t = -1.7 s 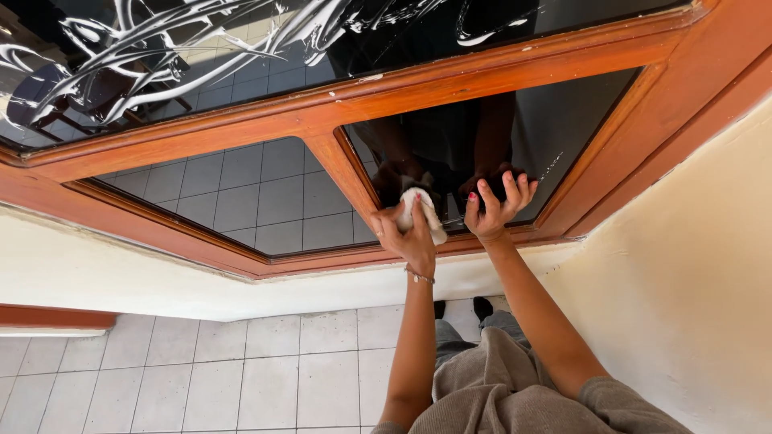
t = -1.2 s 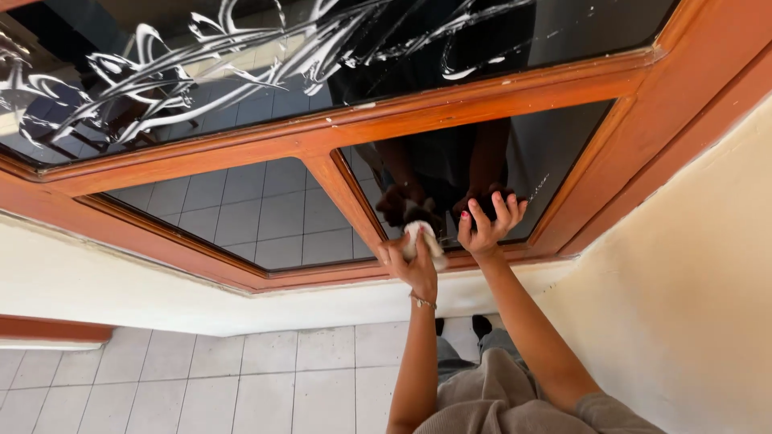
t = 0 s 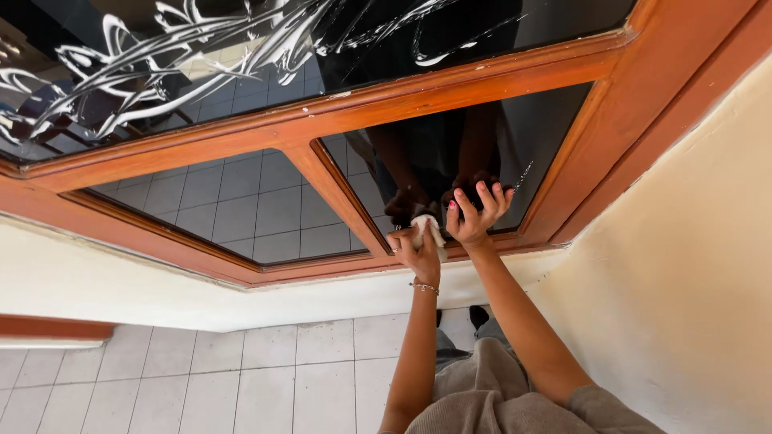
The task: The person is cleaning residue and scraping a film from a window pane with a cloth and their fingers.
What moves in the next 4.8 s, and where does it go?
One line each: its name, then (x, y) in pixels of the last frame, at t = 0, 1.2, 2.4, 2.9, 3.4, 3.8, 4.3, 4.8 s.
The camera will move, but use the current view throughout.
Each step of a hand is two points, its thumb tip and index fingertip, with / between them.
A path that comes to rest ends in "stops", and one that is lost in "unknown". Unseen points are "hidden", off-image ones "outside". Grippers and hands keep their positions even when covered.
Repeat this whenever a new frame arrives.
white cloth: (427, 231) (438, 243) (438, 238) (439, 237) (439, 235) (441, 237) (442, 243) (448, 244)
left hand: (427, 221)/(417, 229) (438, 235)/(431, 242) (439, 228)/(430, 235) (439, 231)/(434, 237) (439, 229)/(434, 232) (445, 234)/(437, 234) (444, 234)/(436, 234) (452, 237)/(442, 238)
right hand: (454, 202)/(456, 189) (451, 210)/(453, 197) (455, 199)/(454, 187) (457, 200)/(455, 189) (456, 201)/(454, 189) (454, 207)/(452, 196) (460, 222)/(454, 212) (475, 243)/(469, 235)

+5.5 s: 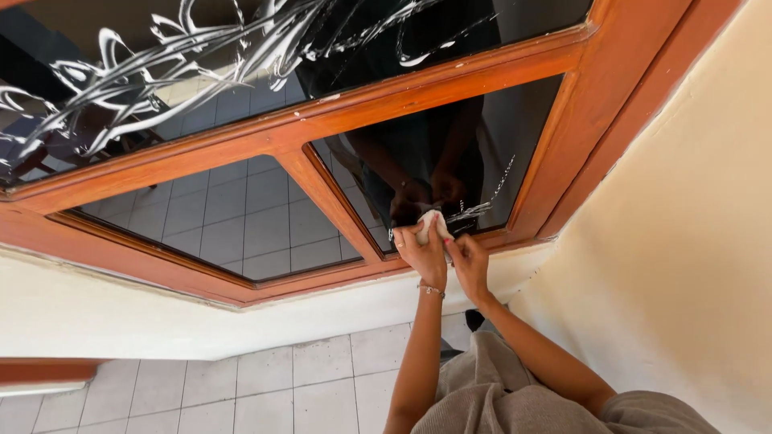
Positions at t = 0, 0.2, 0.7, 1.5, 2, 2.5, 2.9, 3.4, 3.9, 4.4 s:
white cloth: (433, 225) (436, 233) (436, 241) (431, 244) (427, 241) (428, 224) (422, 232) (420, 246) stops
left hand: (434, 221)/(424, 229) (438, 230)/(429, 234) (441, 235)/(430, 242) (435, 238)/(429, 248) (431, 232)/(424, 242) (432, 216)/(425, 228) (428, 230)/(420, 235) (424, 241)/(418, 248) stops
right hand: (449, 242)/(452, 252) (444, 231)/(446, 251) (445, 235)/(440, 249) (440, 236)/(437, 247) (437, 233)/(433, 243) (439, 216)/(438, 222) (430, 223)/(433, 234) (426, 234)/(432, 244) stops

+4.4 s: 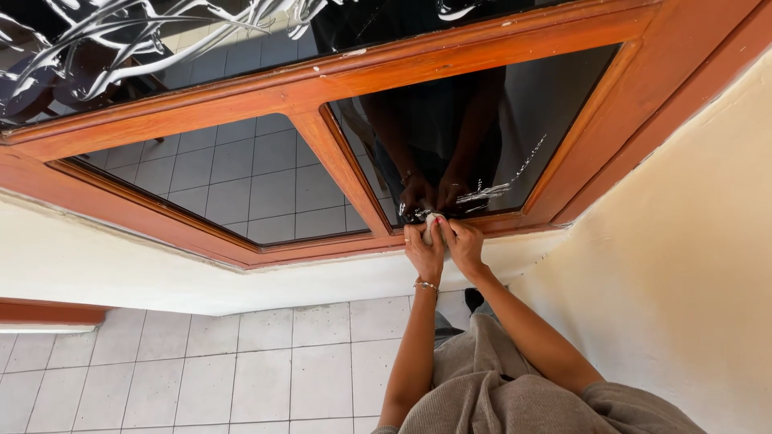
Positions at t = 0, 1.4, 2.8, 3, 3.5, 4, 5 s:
white cloth: (432, 224) (417, 224) (413, 223) (407, 207) (405, 213) (408, 230) (402, 218)
left hand: (436, 220)/(427, 228) (419, 218)/(413, 224) (411, 221)/(405, 220) (407, 208)/(398, 208) (406, 212)/(400, 210) (408, 225)/(403, 222) (401, 214)/(395, 216)
right hand: (440, 218)/(447, 230) (424, 215)/(430, 225) (420, 226)/(424, 224) (416, 210)/(420, 206) (413, 219)/(418, 215) (413, 232)/(418, 230) (411, 222)/(418, 220)

